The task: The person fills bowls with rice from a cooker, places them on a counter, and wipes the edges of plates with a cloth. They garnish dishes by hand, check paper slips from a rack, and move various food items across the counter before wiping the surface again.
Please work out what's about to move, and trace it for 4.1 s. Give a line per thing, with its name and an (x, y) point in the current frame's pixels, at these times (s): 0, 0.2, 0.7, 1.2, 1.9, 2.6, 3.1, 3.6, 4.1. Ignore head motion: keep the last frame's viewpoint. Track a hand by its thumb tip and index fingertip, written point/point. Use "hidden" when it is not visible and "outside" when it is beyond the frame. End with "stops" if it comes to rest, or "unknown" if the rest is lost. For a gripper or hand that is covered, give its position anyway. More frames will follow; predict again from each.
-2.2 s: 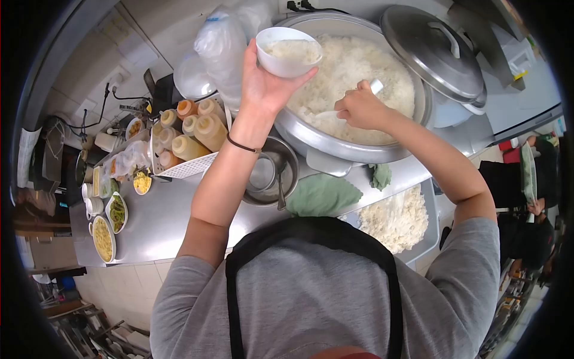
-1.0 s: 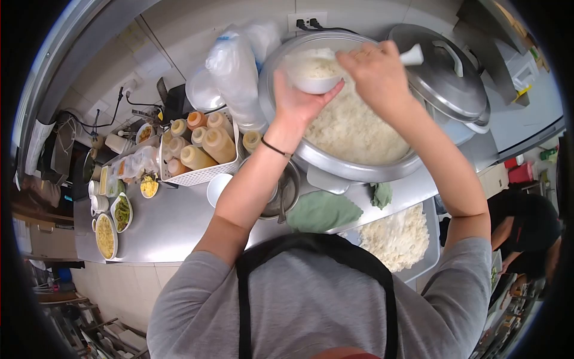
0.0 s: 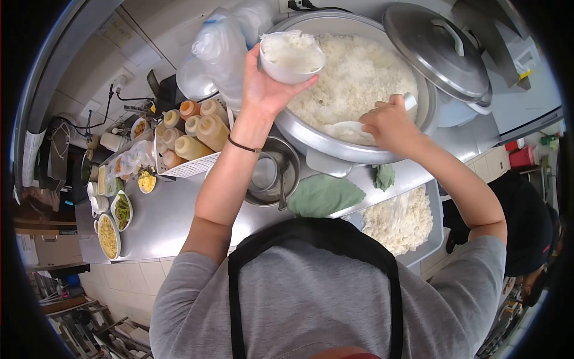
white bowl of rice: (291, 57) (287, 55) (319, 65) (314, 50) (323, 61) (314, 61) (298, 53) (291, 66) (152, 195)
white rice paddle: (375, 123) (383, 123) (382, 26) (366, 51) (393, 60) (351, 54) (355, 76) (376, 54) hidden
left hand: (261, 42)/(290, 36) (256, 43)/(286, 35) (298, 42)/(319, 41) (282, 38)/(313, 32) (291, 43)/(323, 42) (276, 42)/(314, 38) (259, 47)/(295, 34) (248, 55)/(286, 44) (130, 205)/(143, 178)
right hand: (369, 126)/(367, 128) (386, 124)/(382, 120) (382, 31)/(382, 28) (382, 59)/(359, 37) (380, 53)/(360, 31) (365, 59)/(343, 38) (358, 76)/(355, 61) (350, 48)/(332, 22) (295, 6)/(305, 2)

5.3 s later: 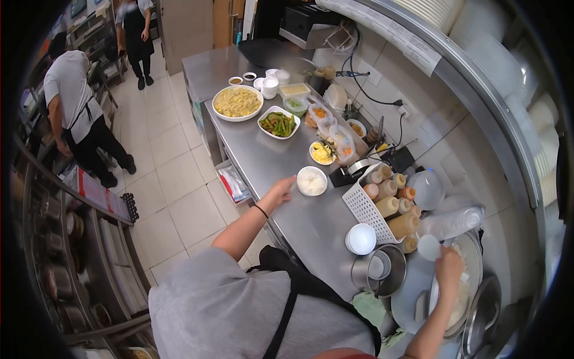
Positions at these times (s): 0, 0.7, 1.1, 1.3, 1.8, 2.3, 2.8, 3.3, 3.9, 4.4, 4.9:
white rice paddle: (441, 258) (395, 271) (387, 281) stops
white dish of beef and broccoli: hidden hidden hidden hidden (324, 321) (324, 321) (318, 240) (271, 173) (278, 156) (278, 156) (271, 156)
white dish of roast chicken: hidden hidden hidden hidden (333, 281) (333, 281) (333, 281) (333, 281) (333, 281) (335, 279) (291, 212)
left hand: (296, 174)/(292, 179) (280, 196)/(281, 196) (279, 167)/(281, 169) (275, 159)/(277, 162) (295, 167)/(296, 171) (314, 180)/(314, 186) (300, 236)/(313, 233) (252, 176)/(266, 172) (267, 187)/(270, 193) (275, 186)/(277, 190) (251, 156)/(256, 154)
right hand: (441, 258)/(443, 247) (399, 263)/(399, 263) (317, 244)/(319, 250) (287, 223)/(291, 229) (279, 242)/(284, 245) (286, 257)/(291, 256) (353, 261)/(361, 261) (341, 248)/(349, 247) (373, 322)/(373, 323) (330, 301)/(335, 294) (295, 233)/(298, 225)

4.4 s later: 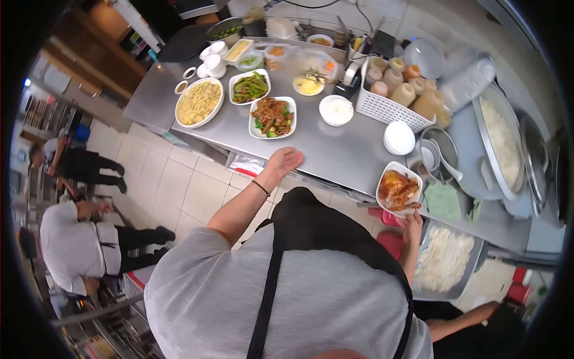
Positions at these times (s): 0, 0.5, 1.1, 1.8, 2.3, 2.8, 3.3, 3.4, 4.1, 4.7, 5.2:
white dish of beef and broccoli: (273, 118) (266, 122) (247, 123) stops
white dish of roast chicken: (399, 189) (322, 156) (291, 107) stops
squeeze bottle of oil: hidden hidden (252, 18) (252, 18) (252, 18) (252, 18) (252, 18) (252, 18) (252, 18) (250, 6) (233, 14)
left hand: (290, 145)/(295, 146) (248, 137)/(252, 131) (237, 145)/(238, 134) (222, 157)/(229, 161) (228, 207)/(224, 209) (226, 193)/(227, 197) (192, 190)/(193, 191) (185, 181)/(186, 183) (181, 182)/(182, 183) (184, 193)/(185, 196) (180, 174)/(180, 178)
right hand: (407, 213)/(407, 203) (339, 174)/(337, 164) (318, 119)/(319, 121) (408, 121)/(413, 111) (450, 115)/(453, 108) (381, 81)/(380, 74) (291, 58)/(293, 52) (279, 64)/(281, 57) (255, 13)/(259, 10) (240, 10)/(253, 1) (226, 19)/(238, 3)

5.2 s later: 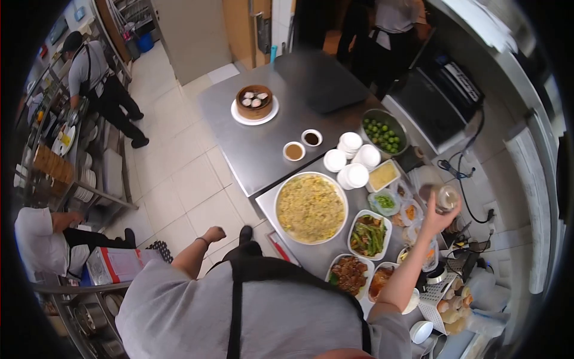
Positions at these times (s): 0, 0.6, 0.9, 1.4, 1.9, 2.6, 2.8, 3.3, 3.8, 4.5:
squeeze bottle of oil: (444, 197) (277, 103) (280, 107) (275, 103) (372, 185) (431, 165) (427, 168) (422, 168) stops
left hand: (226, 234)/(222, 235) (189, 187)/(189, 189) (179, 200)/(178, 201) (188, 180)/(188, 182) (220, 182)/(220, 181) (201, 211)/(203, 209) (200, 212)/(199, 212) (223, 181)/(222, 181) (226, 188)/(226, 184) (203, 200)/(200, 196)
right hand: (434, 191)/(456, 190) (264, 105)/(275, 91) (262, 107)/(264, 94) (259, 103)/(273, 91) (368, 179)/(397, 176) (422, 160)/(439, 164) (423, 163)/(438, 169) (392, 318)/(393, 316) (326, 327)/(329, 324) (362, 331)/(362, 327)

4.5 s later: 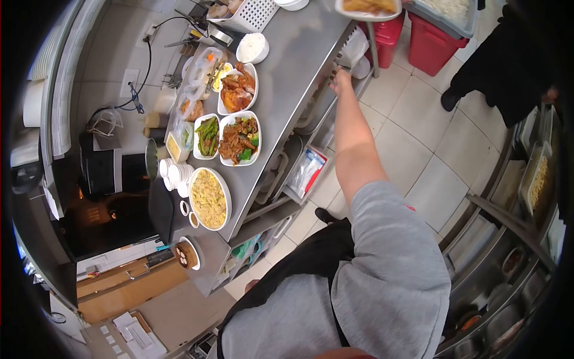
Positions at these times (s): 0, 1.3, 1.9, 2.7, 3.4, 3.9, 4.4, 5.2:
small wooden tongs: hidden (172, 243) (174, 241) (166, 228) (166, 228) hidden hidden hidden
left hand: (260, 280)/(261, 282) (201, 277)/(203, 276) (192, 263)/(191, 262) (103, 201)/(100, 196) (65, 155)/(60, 149) (36, 237)/(32, 231) (37, 234)/(33, 226) (43, 228)/(40, 219)
right hand: (337, 62)/(335, 64) (168, 235)/(171, 233) (172, 231)/(174, 228) (277, 120)/(285, 119) (403, 114)/(405, 100) (370, 41)/(382, 45) (377, 41)/(381, 38) (362, 5)/(373, 9)

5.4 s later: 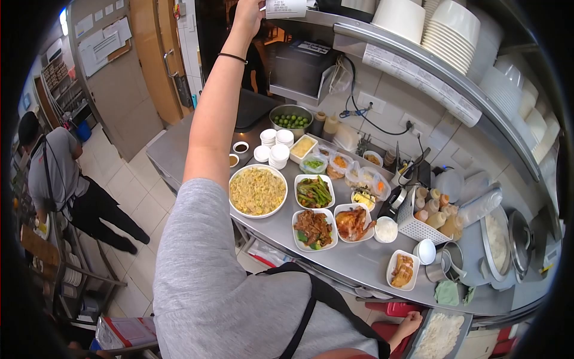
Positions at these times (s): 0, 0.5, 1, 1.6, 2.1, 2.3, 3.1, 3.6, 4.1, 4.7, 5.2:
white rice paddle: (453, 267) (453, 267) (453, 267) (453, 267) (456, 266) (451, 263) (497, 225) (489, 228) (497, 211) (477, 232) (492, 212)
paper order slip: (285, 9) outside (283, 4) (316, 22) hidden hidden hidden hidden hidden hidden hidden
empty white bowl: (426, 251) (426, 251) (426, 251) (426, 251) (426, 251) (426, 251) (426, 251) (433, 250) (473, 233) (496, 218) (497, 219)
left hand: outside outside outside (409, 52)/(403, 42) (426, 246)/(426, 239) (426, 247)/(423, 241) (422, 243)/(423, 239) (428, 242)/(429, 238) (473, 236)/(470, 226) (493, 222)/(492, 209) (493, 223)/(494, 210)
right hand: (413, 311)/(411, 313) (412, 309)/(414, 310) (395, 323)/(407, 319) (421, 338)/(420, 340) (461, 275)/(461, 272) (458, 259)/(458, 259) (503, 227)/(501, 226) (493, 235)/(493, 236) (500, 213)/(500, 212) (488, 235)/(487, 234) (496, 215)/(496, 216)

